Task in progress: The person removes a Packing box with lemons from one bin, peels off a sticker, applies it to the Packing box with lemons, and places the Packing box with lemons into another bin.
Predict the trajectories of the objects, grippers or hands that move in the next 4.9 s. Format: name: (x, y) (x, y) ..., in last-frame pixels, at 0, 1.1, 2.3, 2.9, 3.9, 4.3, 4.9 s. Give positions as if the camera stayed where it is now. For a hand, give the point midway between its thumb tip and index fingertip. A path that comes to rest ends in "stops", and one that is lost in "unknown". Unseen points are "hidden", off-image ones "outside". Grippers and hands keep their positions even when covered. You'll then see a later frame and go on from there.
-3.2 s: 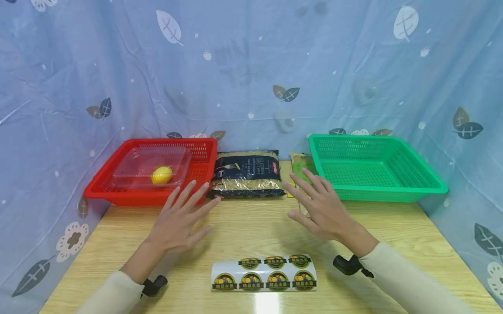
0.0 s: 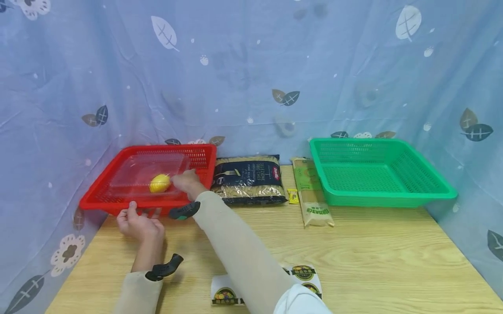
clear plastic box with lemon: (149, 174) (149, 175) (151, 161) (182, 167) (250, 196) (257, 213) (258, 227)
right hand: (176, 177) (170, 179) (190, 159) (229, 168) (298, 204) (302, 222) (302, 233)

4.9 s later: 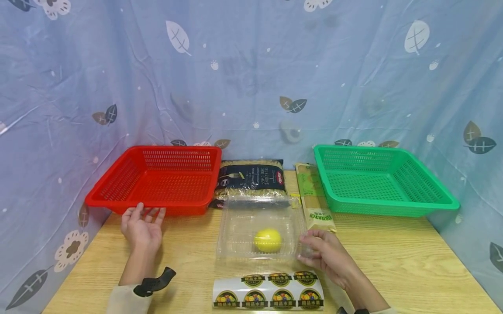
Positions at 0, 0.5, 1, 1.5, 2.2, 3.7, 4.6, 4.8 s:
left hand: (138, 205) (153, 209) (198, 241) (221, 268) (233, 288) stops
right hand: (304, 237) (314, 230) (320, 223) (281, 277) (261, 297) (256, 290) (255, 283) (255, 285)

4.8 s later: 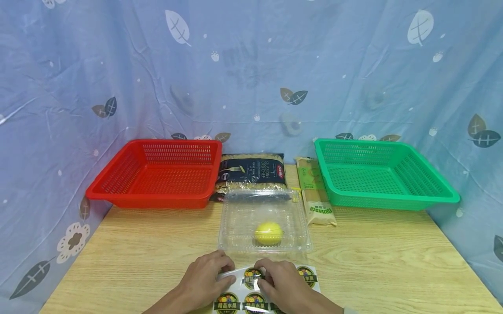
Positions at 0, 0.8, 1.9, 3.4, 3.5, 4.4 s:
round black and gold fruit sticker: (253, 278) (253, 281) (266, 254) (265, 213) stops
left hand: (236, 279) (236, 278) (237, 254) (258, 212) stops
right hand: (256, 278) (257, 279) (274, 253) (269, 210) (268, 211) (269, 207)

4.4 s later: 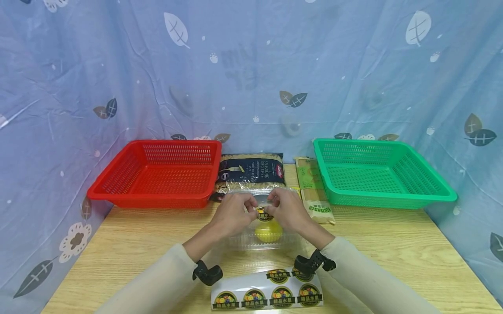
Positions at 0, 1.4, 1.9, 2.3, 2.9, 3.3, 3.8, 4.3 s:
left hand: (257, 212) (235, 206) (224, 208) (220, 212) (225, 212) (229, 212) stops
right hand: (268, 206) (289, 201) (303, 203) (303, 209) (326, 200) (357, 194) (390, 194) (404, 197)

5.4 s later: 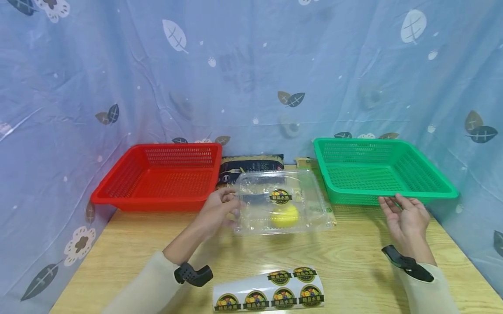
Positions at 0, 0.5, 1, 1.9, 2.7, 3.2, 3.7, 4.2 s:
clear plastic box with lemon: (281, 202) (310, 184) (336, 175) (363, 164) (372, 168) (366, 170) (370, 168) (367, 174)
round black and gold fruit sticker: (281, 197) (309, 178) (334, 167) (363, 156) (374, 163) (370, 168) (375, 167) (366, 170)
left hand: (240, 196) (267, 177) (292, 163) (324, 156) (349, 169) (349, 171) (353, 175) (346, 160)

